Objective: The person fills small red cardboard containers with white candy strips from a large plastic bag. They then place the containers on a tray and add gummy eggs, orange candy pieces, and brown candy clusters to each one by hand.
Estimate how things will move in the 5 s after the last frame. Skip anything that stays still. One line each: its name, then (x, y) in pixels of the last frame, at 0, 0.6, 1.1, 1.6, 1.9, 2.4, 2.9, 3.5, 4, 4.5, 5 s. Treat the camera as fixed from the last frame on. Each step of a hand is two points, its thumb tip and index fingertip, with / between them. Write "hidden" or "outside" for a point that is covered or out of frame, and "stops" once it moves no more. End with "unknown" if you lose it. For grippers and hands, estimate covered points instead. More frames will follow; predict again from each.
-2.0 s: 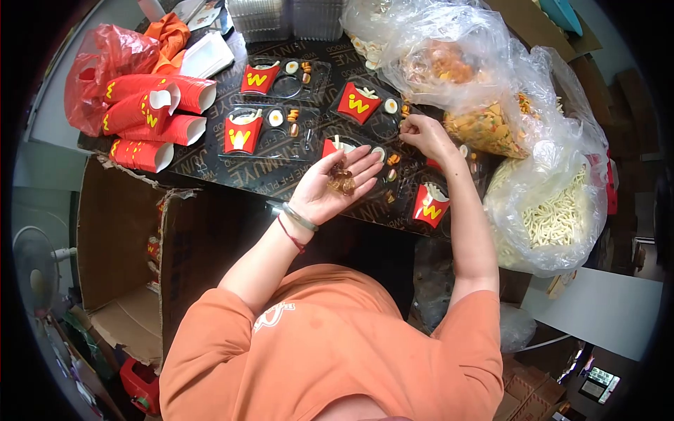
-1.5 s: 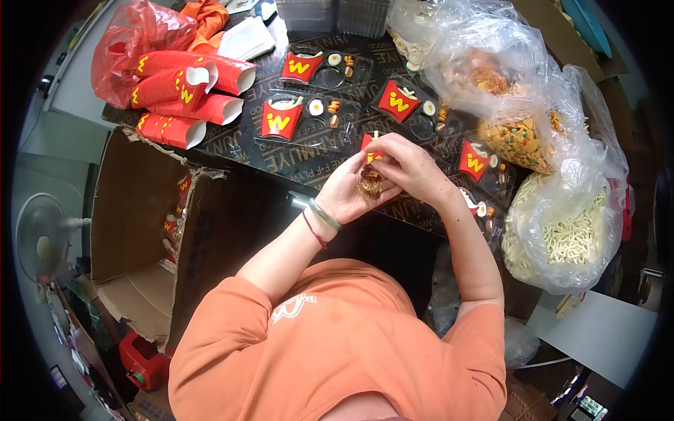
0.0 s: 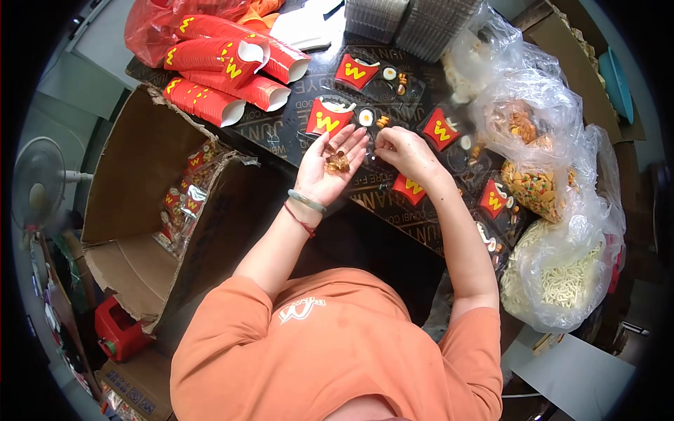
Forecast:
handful of brown cola bottle gummies: (337, 162) (364, 157) (346, 148) (338, 143) (339, 143) (486, 126) (592, 133) hidden hidden hidden hidden
brown cola bottle gummy: hidden (377, 152) (403, 104) (399, 100) (402, 106) stops
left hand: (325, 133)/(351, 128) (352, 130)/(376, 121) (338, 120)/(361, 110) (328, 112)/(352, 104) (330, 113)/(353, 105) (448, 120)/(453, 143) (603, 124)/(602, 139) (602, 114)/(595, 113) (591, 166)/(590, 168) (575, 148)/(583, 156) (581, 154)/(586, 159)
right hand: (381, 152)/(381, 146) (387, 151)/(384, 145) (406, 100)/(403, 97) (402, 104)/(403, 99) (405, 116)/(406, 105) (496, 152)/(495, 146) (589, 170)/(585, 167) (545, 181)/(551, 160) (569, 172)/(568, 169) (584, 170)/(580, 158) (597, 183)/(594, 179)

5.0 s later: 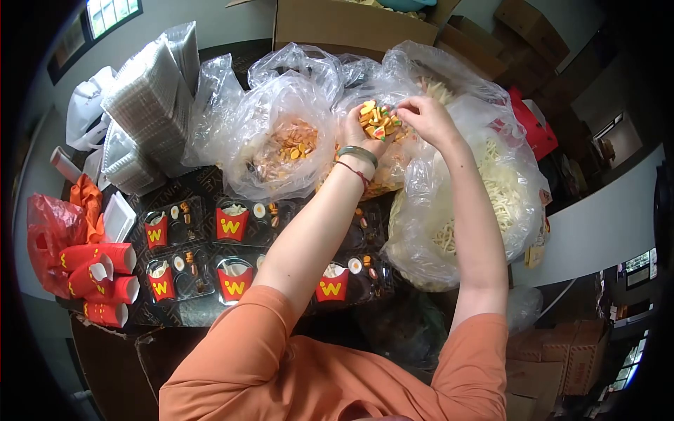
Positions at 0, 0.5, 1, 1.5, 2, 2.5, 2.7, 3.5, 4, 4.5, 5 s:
handful of pizza slice gummies: (378, 120) (318, 242) (308, 292) (318, 290) (313, 279) (316, 281) (321, 282) (326, 283) (325, 287) (333, 297) (316, 290)
pizza slice gummy: hidden (339, 244) (350, 289) (352, 293) stops
left hand: (362, 104)/(374, 100) (306, 221)/(321, 216) (297, 275)/(315, 269) (308, 272)/(325, 268) (303, 262)/(321, 255) (304, 264)/(323, 259) (309, 264)/(328, 259) (316, 266)/(335, 261) (318, 268)/(335, 265) (329, 278)/(350, 279) (311, 270)/(330, 267)
right hand: (400, 110)/(399, 108) (348, 244)/(349, 235) (357, 290)/(356, 282) (333, 302)/(336, 296) (370, 292)/(374, 290) (350, 295)/(351, 290) (341, 296)/(339, 290) (357, 289)/(358, 283) (370, 283)/(370, 279) (360, 282)/(360, 276) (363, 278)/(364, 273)

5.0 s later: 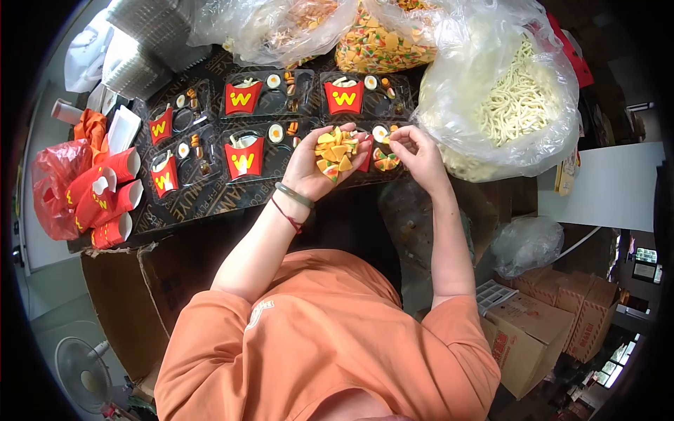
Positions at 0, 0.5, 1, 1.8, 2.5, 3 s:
handful of pizza slice gummies: (336, 153) (338, 153) (335, 151) (342, 132) (323, 100) (327, 102)
pizza slice gummy: hidden hidden hidden (343, 151) (365, 99) (371, 94)
left hand: (330, 128)/(353, 126) (331, 129)/(355, 126) (328, 127)/(348, 122) (332, 114)/(353, 106) (308, 83)/(326, 74) (314, 86)/(331, 78)
right hand: (392, 142)/(393, 137) (386, 148)/(386, 141) (396, 145)/(400, 143) (346, 158)/(348, 145) (369, 101)/(370, 96) (381, 90)/(377, 86)

